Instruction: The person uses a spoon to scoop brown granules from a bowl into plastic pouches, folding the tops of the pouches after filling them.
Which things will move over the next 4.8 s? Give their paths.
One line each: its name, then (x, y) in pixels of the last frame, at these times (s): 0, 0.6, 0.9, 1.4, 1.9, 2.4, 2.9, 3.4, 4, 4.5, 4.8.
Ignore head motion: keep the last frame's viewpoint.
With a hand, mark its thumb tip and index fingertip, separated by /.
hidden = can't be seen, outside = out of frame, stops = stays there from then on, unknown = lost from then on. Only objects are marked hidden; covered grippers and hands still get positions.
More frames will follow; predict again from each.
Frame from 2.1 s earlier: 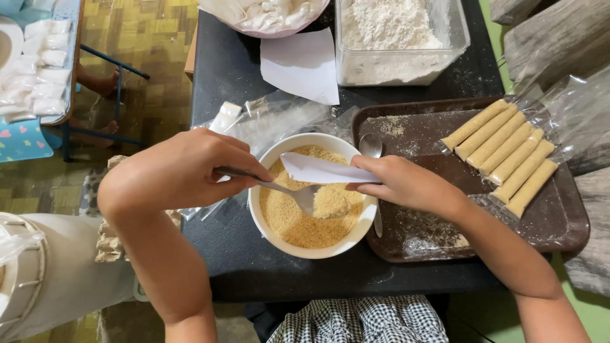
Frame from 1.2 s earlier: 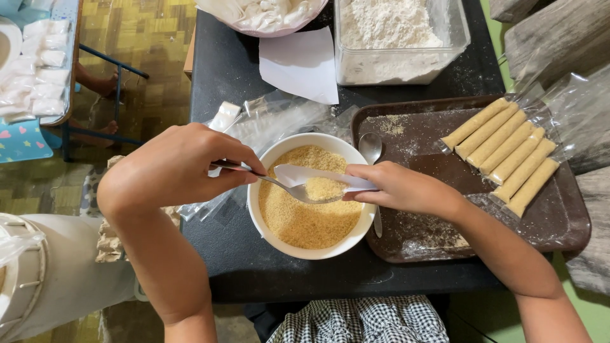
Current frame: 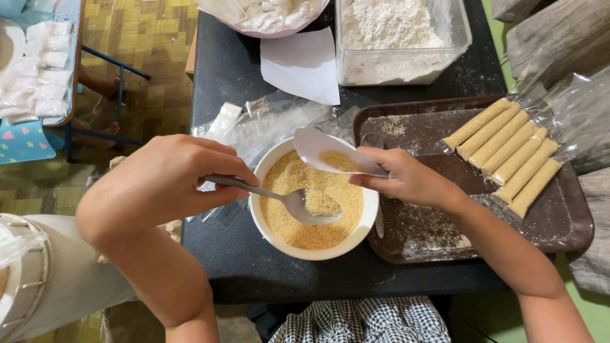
large metal spoon: (280, 197) (282, 189) (281, 190) (276, 180) (298, 169) (306, 182) (304, 189) (294, 180) (286, 182) (284, 189) (283, 201)
white paper funnel: (335, 155) (372, 128) (455, 95) (535, 87) (381, 124) (360, 139) (344, 153) (335, 176) (330, 177) (333, 155) (337, 152)
clear pouch of brown granules: hidden (396, 188) (413, 179) (414, 180) (426, 185) (428, 190) (417, 194) hidden hidden hidden hidden
left hand: (242, 194)/(253, 189) (248, 186)/(256, 186) (247, 186)/(258, 185) (245, 179)/(254, 177) (249, 164)/(270, 158) (289, 179)/(297, 173) (278, 181)/(292, 182) (261, 174)/(275, 173) (249, 178)/(262, 172) (240, 193)/(261, 181) (244, 200)/(264, 193)
right hand: (354, 182)/(338, 165) (378, 164)/(376, 173) (417, 155)/(409, 157) (461, 144)/(448, 145) (402, 157)/(394, 145) (383, 166)/(383, 161) (368, 177)/(360, 165) (360, 198)/(356, 192) (356, 197)/(342, 189) (351, 180)/(338, 164) (349, 177)/(341, 167)

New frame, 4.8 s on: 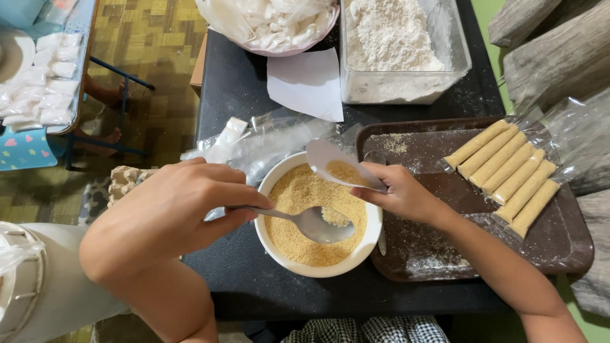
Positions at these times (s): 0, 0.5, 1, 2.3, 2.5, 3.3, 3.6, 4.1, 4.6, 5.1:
large metal spoon: (290, 217) (286, 209) (285, 209) (290, 200) (286, 187) (311, 208) (311, 215) (306, 218) (297, 218) (295, 219)
white paper funnel: (341, 169) (359, 155) (383, 141) (539, 72) (481, 118) (384, 156) (363, 167) (372, 169) (385, 176) (362, 167)
clear pouch of brown granules: hidden hidden (409, 212) (451, 182) (447, 189) (428, 208) (412, 211) stops
left hand: (252, 216)/(271, 210) (253, 206)/(268, 204) (256, 209)/(268, 204) (258, 201)/(275, 195) (265, 193)/(275, 184) (290, 205)/(299, 206) (295, 213)/(302, 212) (280, 209)/(294, 212) (268, 208)/(280, 212) (269, 213)/(281, 215)
right hand: (353, 194)/(344, 184) (362, 186)/(369, 192) (377, 175)/(379, 181) (481, 121)/(469, 143) (448, 145)/(451, 155) (380, 197)/(379, 192) (361, 196)/(353, 201) (366, 210)/(364, 202) (383, 215)/(352, 198) (371, 192)/(357, 199)

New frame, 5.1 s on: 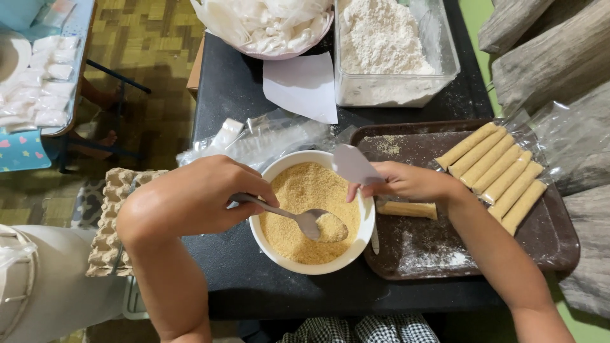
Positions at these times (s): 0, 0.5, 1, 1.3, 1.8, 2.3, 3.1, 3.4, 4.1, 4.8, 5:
large metal spoon: (291, 215) (288, 215) (293, 211) (296, 213) (292, 205) (290, 211) (289, 205) stops
white paper funnel: (356, 167) (332, 197) (333, 211) (332, 209) (334, 194) (350, 163) (482, 89) (540, 67) (568, 48) (594, 55) (585, 55)
clear pouch of brown granules: (405, 209) (417, 220) (419, 220) (420, 220) (416, 218) (409, 210) (425, 188) (418, 178) (470, 154) (482, 145) (482, 145)
left hand: (265, 209)/(277, 212) (252, 212)/(272, 209) (261, 200)/(274, 207) (264, 199)/(278, 203) (257, 201)/(274, 195) (252, 209)/(276, 203) (252, 204)/(272, 197) (253, 202)/(271, 196) (257, 204)/(272, 196) (257, 205)/(275, 195) (261, 207)/(276, 198)
right hand: (365, 190)/(352, 198) (360, 221)/(357, 225) (361, 231)/(368, 232) (361, 229)/(368, 232) (361, 216)/(361, 222) (368, 195)/(355, 201) (440, 155)/(419, 153) (476, 139)/(455, 132) (530, 86)/(499, 73) (564, 69)/(553, 64) (554, 72)/(546, 67)

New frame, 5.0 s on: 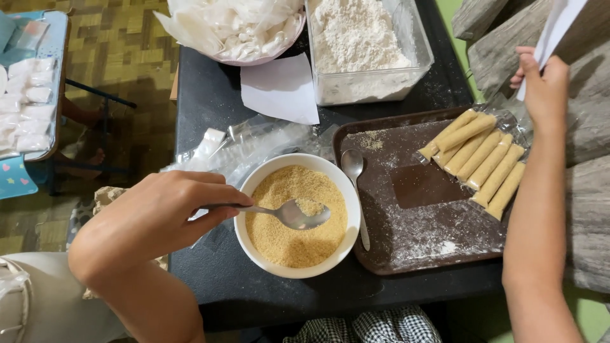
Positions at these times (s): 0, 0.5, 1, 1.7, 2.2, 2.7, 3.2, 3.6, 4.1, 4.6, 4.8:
large metal spoon: (272, 212) (270, 211) (271, 210) (263, 191) (283, 200) (267, 193) stops
white paper funnel: (553, 36) (515, 35) (533, 32) (573, 63) (313, 176) (314, 192) (315, 228) (308, 206) (353, 99) (377, 87) (377, 81)
empty clear plastic pouch: hidden hidden hidden hidden hidden hidden hidden (268, 142) (270, 139) (340, 151) (349, 152)
left hand: (238, 218)/(254, 208) (237, 217)/(253, 207) (237, 216)/(252, 206) (240, 180)/(247, 196) (269, 193)/(270, 188) (238, 166)/(246, 162) (262, 152)/(260, 144) (260, 147)/(260, 143) (272, 126)/(272, 120) (325, 159)/(325, 161) (330, 163)/(330, 163)
right hand: (524, 56)/(517, 52) (488, 55)/(477, 54) (505, 50)/(496, 49) (596, 31)/(562, 12) (337, 198)/(322, 182) (340, 204)/(331, 188) (349, 235)/(331, 217) (342, 216)/(328, 201) (347, 156)/(348, 141) (350, 146)/(351, 139) (359, 153)/(356, 132)

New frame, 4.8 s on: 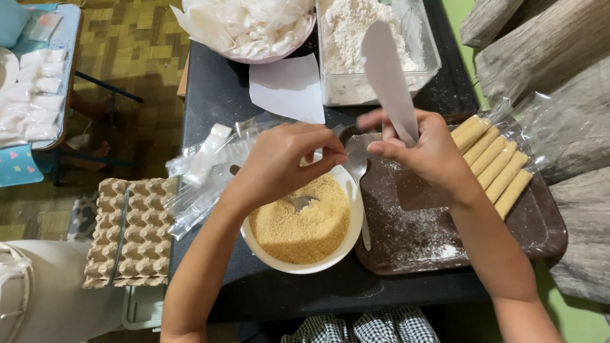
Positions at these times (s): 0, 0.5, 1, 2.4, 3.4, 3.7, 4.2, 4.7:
white paper funnel: (389, 81) (562, 43) (552, 49) (339, 146) (271, 94) (273, 98) (277, 102) (282, 118)
empty clear plastic pouch: (358, 149) (408, 124) (420, 122) (371, 184) (379, 190) (381, 167) (383, 162) (394, 165)
left hand: (339, 159)/(339, 159) (340, 162)/(333, 165) (339, 155)/(336, 157) (359, 156)/(367, 143) (329, 114)/(327, 109) (329, 116)/(327, 111) (332, 120)/(324, 110) (335, 126)/(326, 121)
right hand: (368, 151)/(365, 131) (500, 76)/(490, 90) (535, 95)/(550, 110) (349, 179)/(347, 179) (376, 139)/(372, 134) (375, 141)/(373, 135) (380, 137)/(375, 129) (388, 125)/(379, 113)

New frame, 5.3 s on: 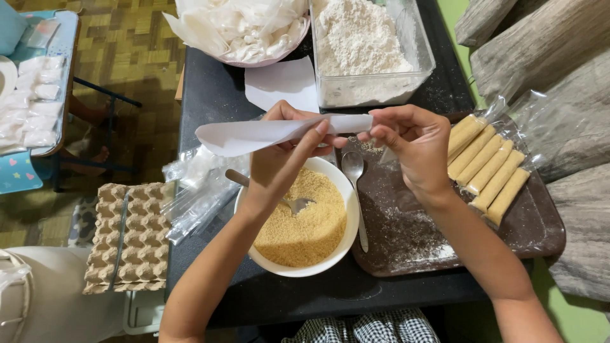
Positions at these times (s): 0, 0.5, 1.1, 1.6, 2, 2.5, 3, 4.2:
white paper funnel: (276, 131) (289, 152) (293, 140) (306, 142) (306, 129) (321, 138) (323, 143) (327, 145)
empty clear plastic pouch: (389, 157) (388, 152) (384, 195) (381, 195) (379, 190) (400, 193) (407, 197) (406, 191)
left hand: (326, 128)/(317, 130) (344, 141)/(335, 137) (339, 149)/(343, 134) (342, 157)/(346, 140) (313, 120)/(322, 122) (328, 126)/(337, 133) (333, 134)/(342, 134) (320, 141)/(325, 122)
right hand: (369, 130)/(374, 115) (371, 127)/(378, 113) (361, 141)/(357, 129) (346, 164)/(347, 137) (351, 154)/(349, 133) (354, 169)/(341, 137) (364, 173)/(360, 175) (355, 167)/(346, 176)

